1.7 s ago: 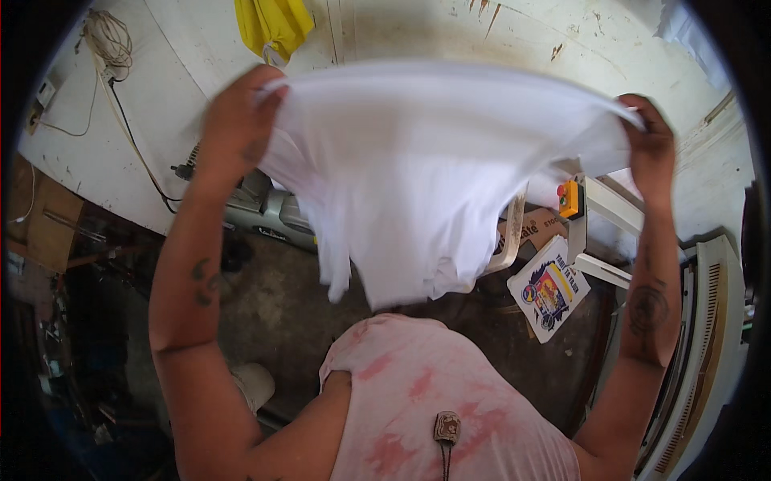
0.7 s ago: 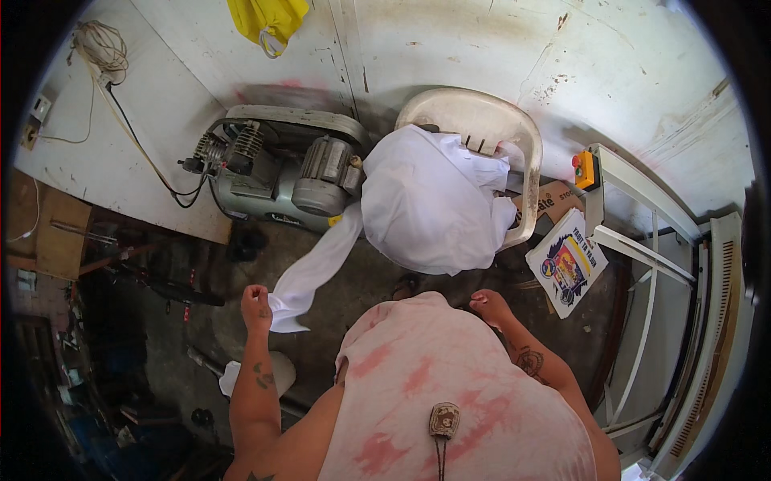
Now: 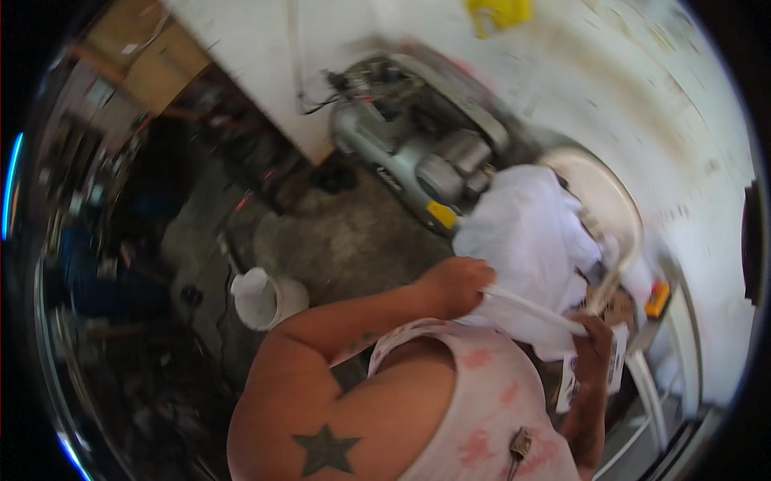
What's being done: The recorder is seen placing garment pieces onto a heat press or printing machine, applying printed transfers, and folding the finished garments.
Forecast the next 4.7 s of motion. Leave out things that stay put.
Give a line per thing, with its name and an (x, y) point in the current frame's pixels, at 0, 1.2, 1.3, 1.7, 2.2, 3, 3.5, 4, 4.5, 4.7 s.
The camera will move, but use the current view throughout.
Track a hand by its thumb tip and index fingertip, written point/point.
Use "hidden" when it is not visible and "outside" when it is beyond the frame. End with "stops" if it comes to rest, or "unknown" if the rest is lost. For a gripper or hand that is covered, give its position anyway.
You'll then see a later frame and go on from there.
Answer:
plain white fabric panel: (528, 320) (556, 259) (584, 210) (573, 233) (523, 242) (544, 261) stops
printed transfer sheet: (608, 367) (608, 367) (608, 367) (608, 367) (608, 367) (589, 371) (596, 380) stops
left hand: (477, 293)/(488, 283) (535, 148)/(526, 136) (556, 68)/(547, 59) (517, 198)/(525, 192) (447, 259)/(453, 251) (545, 331)/(538, 322) (537, 328)/(533, 320) (541, 331)/(538, 321) (535, 310)/(532, 303) (530, 289)/(529, 286)
right hand: (574, 339)/(571, 322) (687, 292)/(692, 283) (726, 279)/(728, 266) (666, 346)/(673, 330) (533, 355)/(531, 352) (554, 396)/(546, 394) (558, 399)/(552, 400) (553, 392)/(547, 393) (512, 393)/(505, 397) (483, 406)/(472, 403)

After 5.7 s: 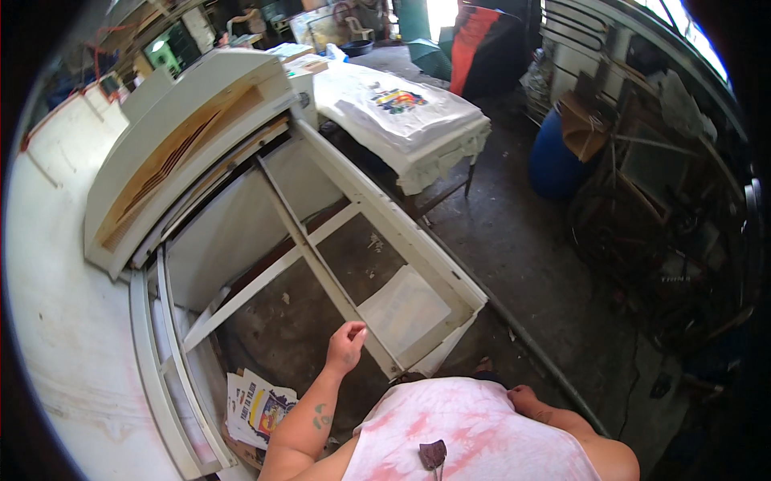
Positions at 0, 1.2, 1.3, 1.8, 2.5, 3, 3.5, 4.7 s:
left hand: (366, 333)/(365, 328) (440, 282)/(411, 277) (438, 278)/(409, 276) (437, 183)/(424, 186) (401, 157)/(387, 171) (401, 134)/(404, 141) stops
right hand: (507, 395)/(510, 396) (529, 211)/(530, 211) (508, 187)/(510, 189) (427, 143)/(419, 138) (426, 132)/(422, 135) (407, 132)/(410, 133) stops

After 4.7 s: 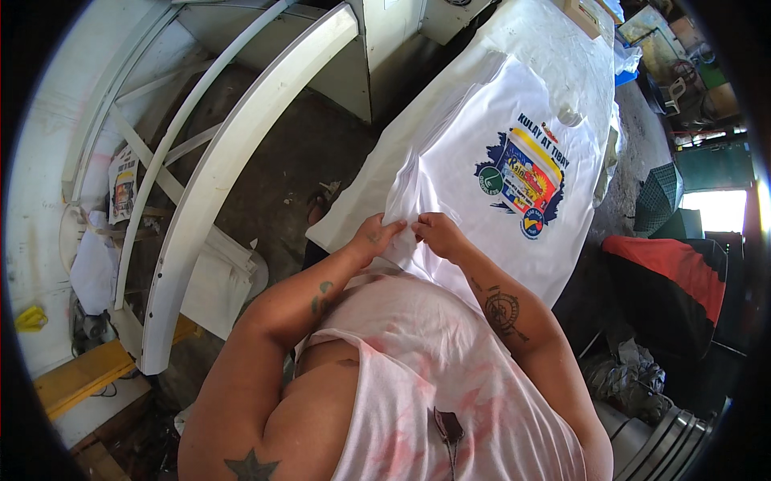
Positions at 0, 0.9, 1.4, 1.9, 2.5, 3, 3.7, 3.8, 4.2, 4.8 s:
right hand: (413, 226)/(418, 236) (440, 223)/(443, 224) (437, 219)/(446, 219) (413, 236)/(417, 241) (419, 228)/(424, 232) (413, 233)/(418, 239) (425, 222)/(432, 229) (441, 213)/(451, 216) (414, 232)/(420, 239) (422, 225)/(429, 231)

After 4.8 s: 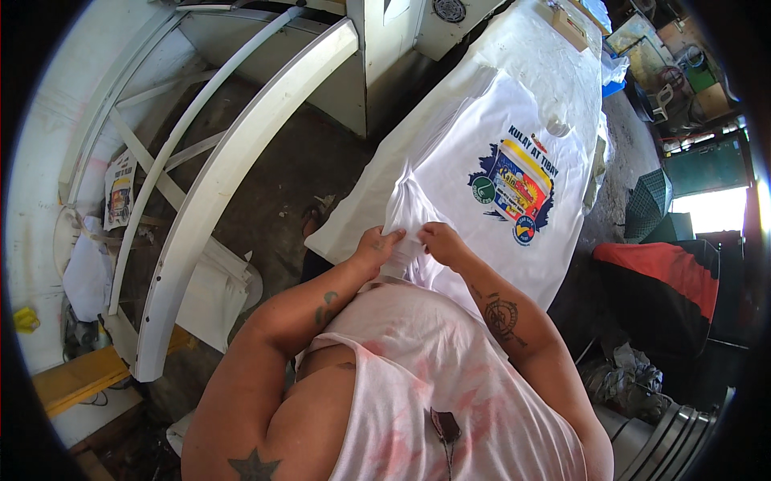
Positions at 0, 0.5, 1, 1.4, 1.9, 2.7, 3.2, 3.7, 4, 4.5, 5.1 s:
right hand: (419, 232)/(425, 238) (410, 235)/(417, 245) (409, 233)/(417, 241) (414, 229)/(424, 237) (437, 219)/(448, 222) (408, 234)/(418, 245) (408, 235)/(422, 245) (426, 222)/(437, 227) (405, 235)/(412, 241) stops

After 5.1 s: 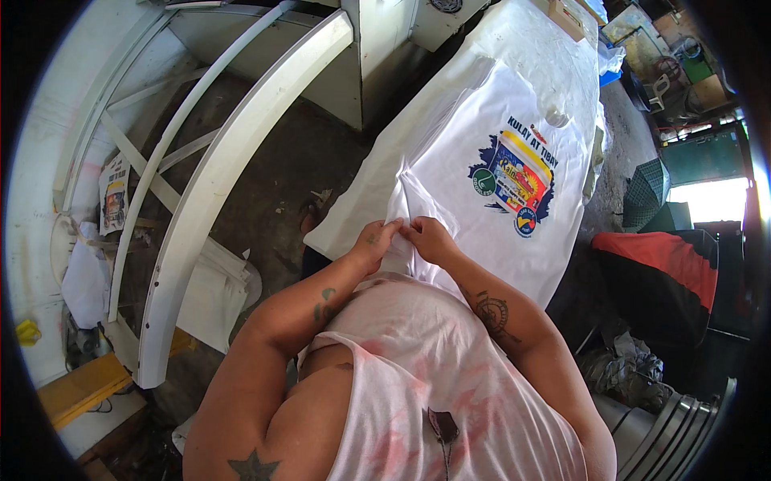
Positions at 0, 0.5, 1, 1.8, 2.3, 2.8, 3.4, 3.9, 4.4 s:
batch of printed white shirt panels: (499, 195) (503, 190) (515, 194) (544, 173) (529, 143) (523, 133) stops
batch of printed white shirt panels: hidden hidden hidden (498, 243) (498, 243) (477, 214) stops
left hand: (400, 221)/(405, 228) (398, 210)/(408, 176) (442, 212)/(443, 202) (471, 144)/(479, 131) (414, 169)/(410, 134) (368, 228)/(361, 223) (391, 217)/(394, 220) (388, 222)/(393, 221) (396, 221)/(393, 223)
right hand: (405, 229)/(414, 237) (432, 211)/(434, 212) (440, 271)/(471, 252) (593, 251)/(594, 234) (536, 191)/(551, 187) (494, 204)/(500, 195) (400, 226)/(398, 234) (404, 228)/(400, 231) (419, 231)/(413, 233)

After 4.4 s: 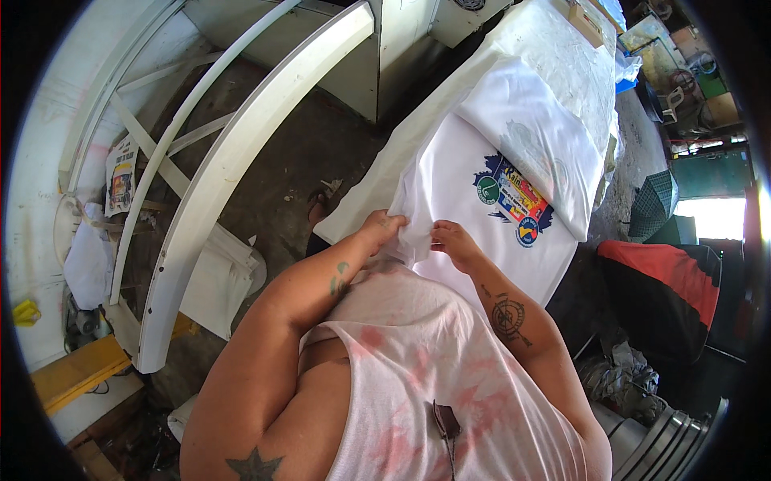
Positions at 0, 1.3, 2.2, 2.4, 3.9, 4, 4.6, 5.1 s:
right hand: (431, 231)/(425, 232) (426, 219)/(419, 223) (419, 221)/(421, 232) (440, 217)/(439, 226) (416, 221)/(423, 231) stops

